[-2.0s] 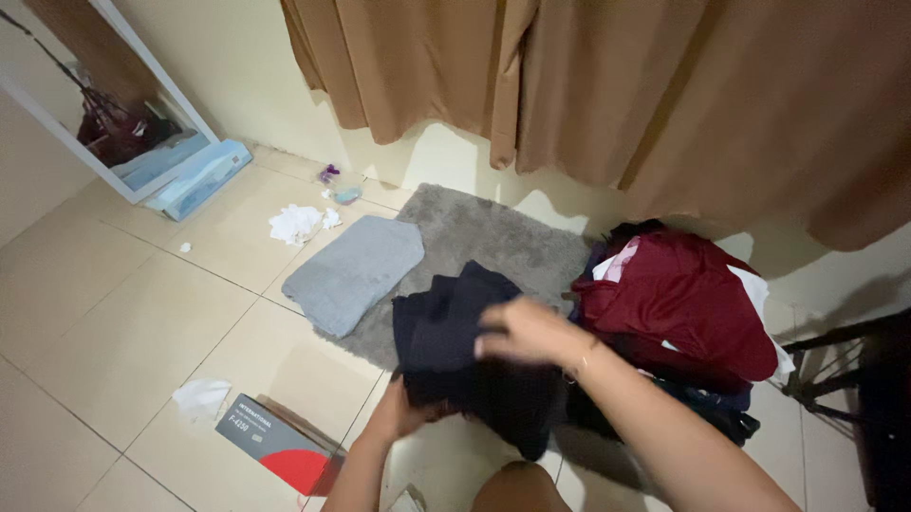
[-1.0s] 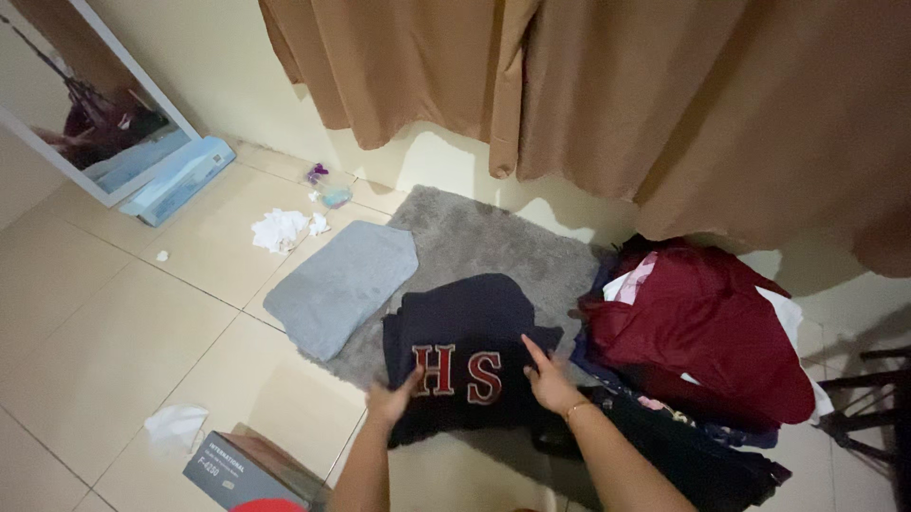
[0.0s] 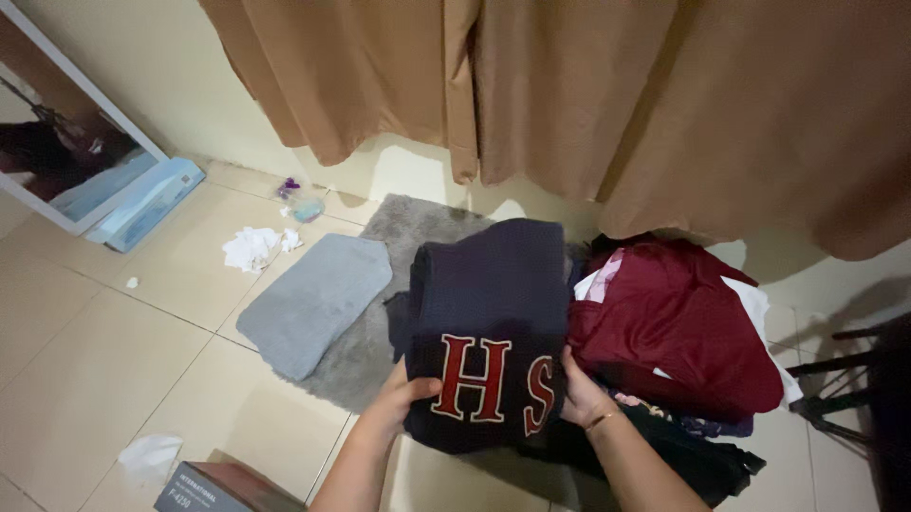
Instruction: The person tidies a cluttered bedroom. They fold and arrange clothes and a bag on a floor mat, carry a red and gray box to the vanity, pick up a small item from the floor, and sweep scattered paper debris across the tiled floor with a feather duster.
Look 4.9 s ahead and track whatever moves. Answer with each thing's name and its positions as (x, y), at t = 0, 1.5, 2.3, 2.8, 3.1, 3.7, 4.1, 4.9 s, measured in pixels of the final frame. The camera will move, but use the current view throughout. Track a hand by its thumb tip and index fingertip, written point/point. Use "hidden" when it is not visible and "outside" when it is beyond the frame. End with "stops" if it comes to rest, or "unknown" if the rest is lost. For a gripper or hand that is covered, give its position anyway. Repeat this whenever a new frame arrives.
navy sweatshirt with red HS letters: (487, 334) (692, 301) (724, 309) stops
folded light gray cloth: (315, 303) (315, 303) (334, 289) (330, 279) (326, 273) (502, 282) (501, 293) (530, 276)
left hand: (435, 383)/(441, 346) (580, 291)/(562, 278) (322, 351)/(317, 366) (305, 337)/(304, 339) (323, 304)/(324, 306) (402, 284)/(405, 284) (400, 276)/(409, 274) (570, 393)/(564, 363)
right hand: (565, 343)/(525, 354) (758, 327)/(803, 328) (669, 337)/(698, 301) (668, 341)/(695, 306) (664, 346)/(691, 309) (603, 323)/(571, 331) (582, 311)/(585, 285) (693, 369)/(683, 348)

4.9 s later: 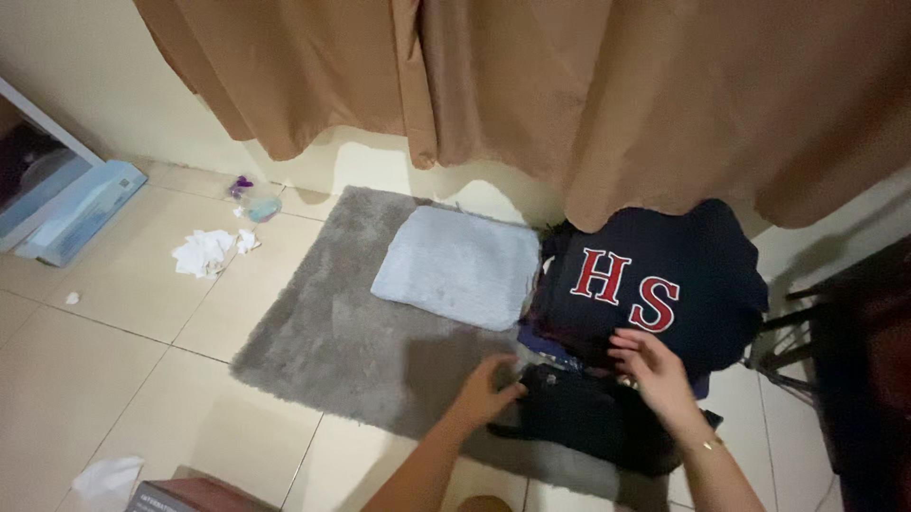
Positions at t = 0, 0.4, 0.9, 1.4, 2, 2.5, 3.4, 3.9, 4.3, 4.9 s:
black bag: (587, 417) (608, 421) (545, 402) (493, 355) (437, 378) stops
red and gray box: (192, 501) (192, 501) (192, 501) (192, 501) (192, 501) (192, 501) (338, 418) (549, 373) (690, 322) (729, 303)
left hand: (515, 388)/(508, 359) (556, 413)/(557, 375) (488, 389)/(478, 363) (457, 373)/(441, 335) (349, 432)/(318, 398) (304, 492)/(217, 495) (387, 463)/(333, 418) (550, 441)/(519, 357) (649, 421)/(631, 319) (700, 405)/(676, 290)
right hand: (625, 354)/(616, 334) (673, 453)/(666, 403) (617, 416)/(615, 374) (563, 398)/(554, 345) (509, 413)/(499, 360) (403, 458)/(378, 406) (490, 428)/(482, 372) (612, 360)/(633, 312) (678, 288)/(672, 266) (757, 271)/(716, 266)

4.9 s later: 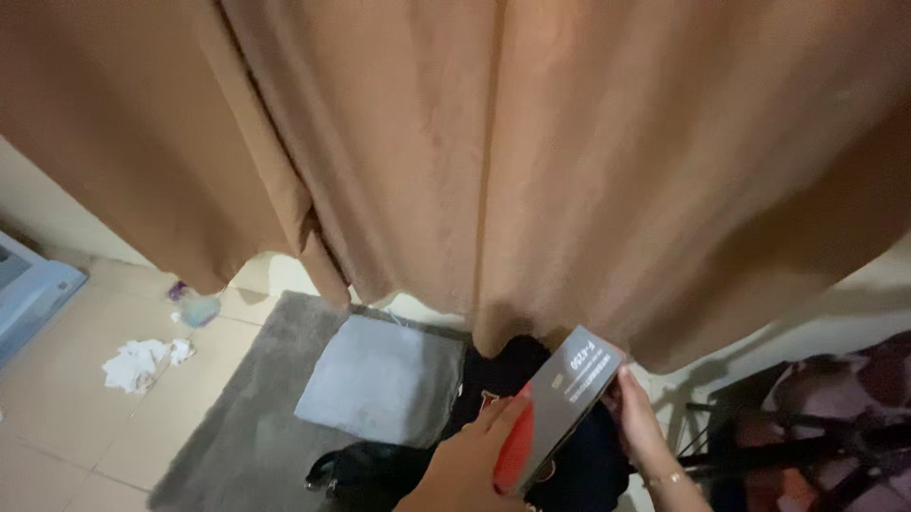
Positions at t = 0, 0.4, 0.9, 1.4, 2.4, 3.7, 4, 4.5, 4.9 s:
red and gray box: (558, 410) (583, 399) (647, 454) (641, 495) (392, 362) outside outside outside hidden
left hand: (526, 508)/(521, 395) (534, 449)/(491, 361) (572, 470)/(537, 382) (553, 504)/(515, 402) (311, 385)/(287, 306) outside outside unknown
right hand: (626, 365)/(599, 357) (663, 400)/(642, 386) (698, 468)/(704, 429) (697, 505)/(696, 463) (508, 384)/(515, 343) (144, 269)/(177, 228) outside outside outside

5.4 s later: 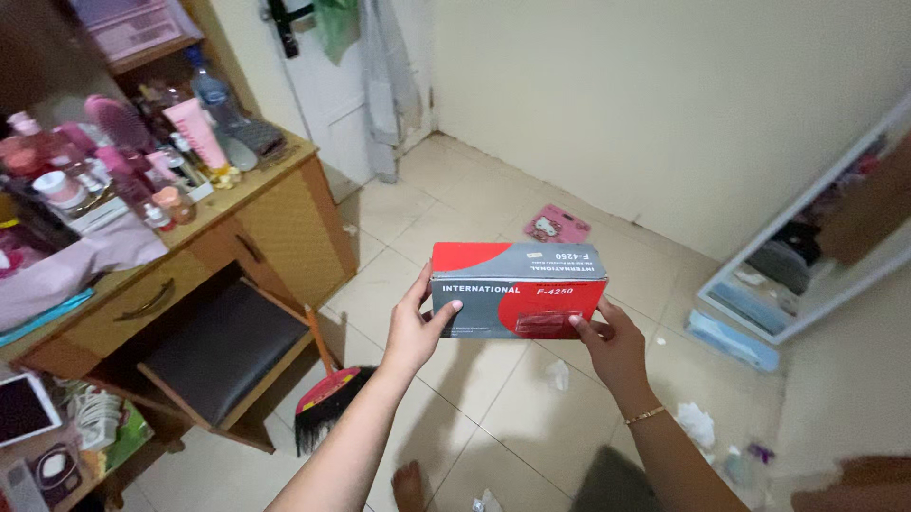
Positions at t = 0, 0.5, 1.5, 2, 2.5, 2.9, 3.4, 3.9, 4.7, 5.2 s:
red and gray box: (517, 290) (416, 241) (334, 191) (332, 137) (320, 116) (302, 96) (294, 97) (292, 91) (299, 113) (294, 133)
gray patterned wallet: (256, 137) (256, 137) (256, 137) (256, 137) (256, 137) (262, 142) (270, 149) (276, 154) (266, 139) (270, 163)
left hand: (457, 305)/(431, 258) (364, 257)/(338, 221) (284, 204)/(256, 178) (295, 156)/(270, 137) (283, 130)/(256, 113) (267, 109)/(245, 95) (274, 107)/(250, 107) (296, 155)/(264, 144) (281, 133)/(255, 135) (284, 153)/(263, 163)
right hand: (574, 320)/(587, 292) (470, 261)/(483, 238) (382, 208)/(389, 187) (374, 148)/(371, 127) (358, 129)/(356, 105) (342, 110)/(340, 91) (329, 98)/(323, 81) (326, 91)/(318, 76) (330, 111)/(320, 97) (323, 125)/(308, 113)

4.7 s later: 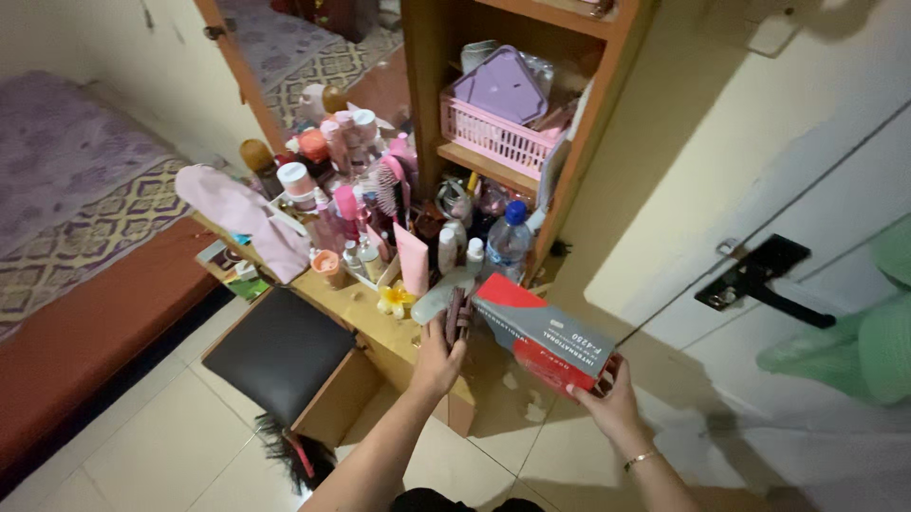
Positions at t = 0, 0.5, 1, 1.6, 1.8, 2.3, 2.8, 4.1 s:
red and gray box: (544, 336) (526, 332) (510, 314) (503, 310) (499, 311) (490, 311) (494, 319) (474, 306)
gray patterned wallet: (455, 317) (419, 338) (398, 346) (401, 350) (402, 351) (407, 352) (411, 366) (397, 344)
left hand: (459, 341)/(440, 308) (421, 361)/(404, 335) (406, 359)/(404, 346) (404, 359)/(402, 342) (406, 358)/(401, 339) (413, 363)/(405, 344) (420, 380)/(407, 363) (410, 362)/(396, 345)
right hand: (572, 386)/(604, 353) (562, 370)/(580, 334) (553, 330)/(553, 305) (541, 303)/(540, 300) (543, 305)/(543, 297) (508, 308)/(522, 290) (514, 318)/(514, 302) (528, 334)/(526, 334)

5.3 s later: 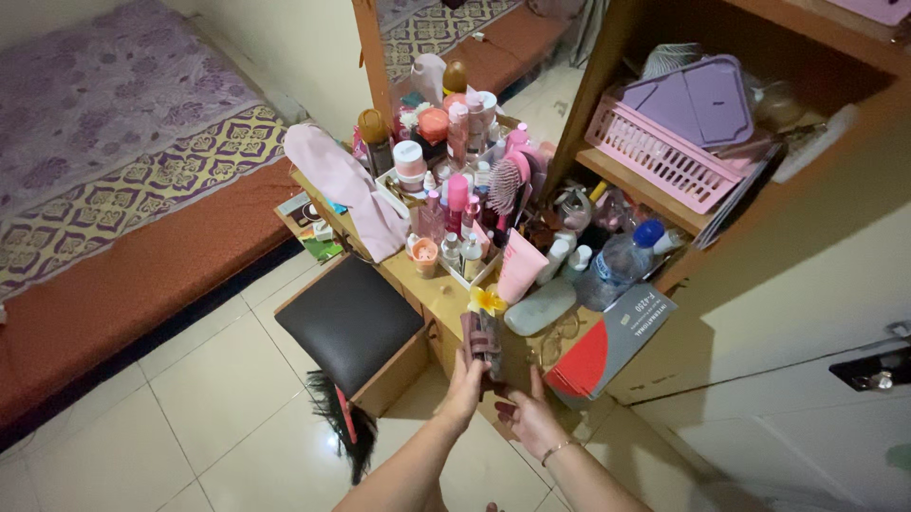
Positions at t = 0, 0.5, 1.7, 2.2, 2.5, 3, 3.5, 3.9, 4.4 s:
gray patterned wallet: (483, 343) (479, 339) (500, 330) (500, 330) (500, 330) (500, 330) (500, 330) hidden hidden
small white stick: hidden hidden hidden (444, 365) (380, 401) outside outside outside outside
left hand: (483, 364)/(478, 341) (484, 361)/(463, 331) (484, 353)/(465, 338) (447, 363)/(438, 354) (383, 399)/(380, 389) outside/(302, 503) outside outside outside
right hand: (512, 394)/(532, 370) (473, 387)/(505, 344) (508, 392)/(513, 388) (490, 409)/(486, 406) (479, 391)/(471, 383) (413, 403)/(409, 371) (349, 450)/(343, 423) (289, 508)/(284, 484) outside

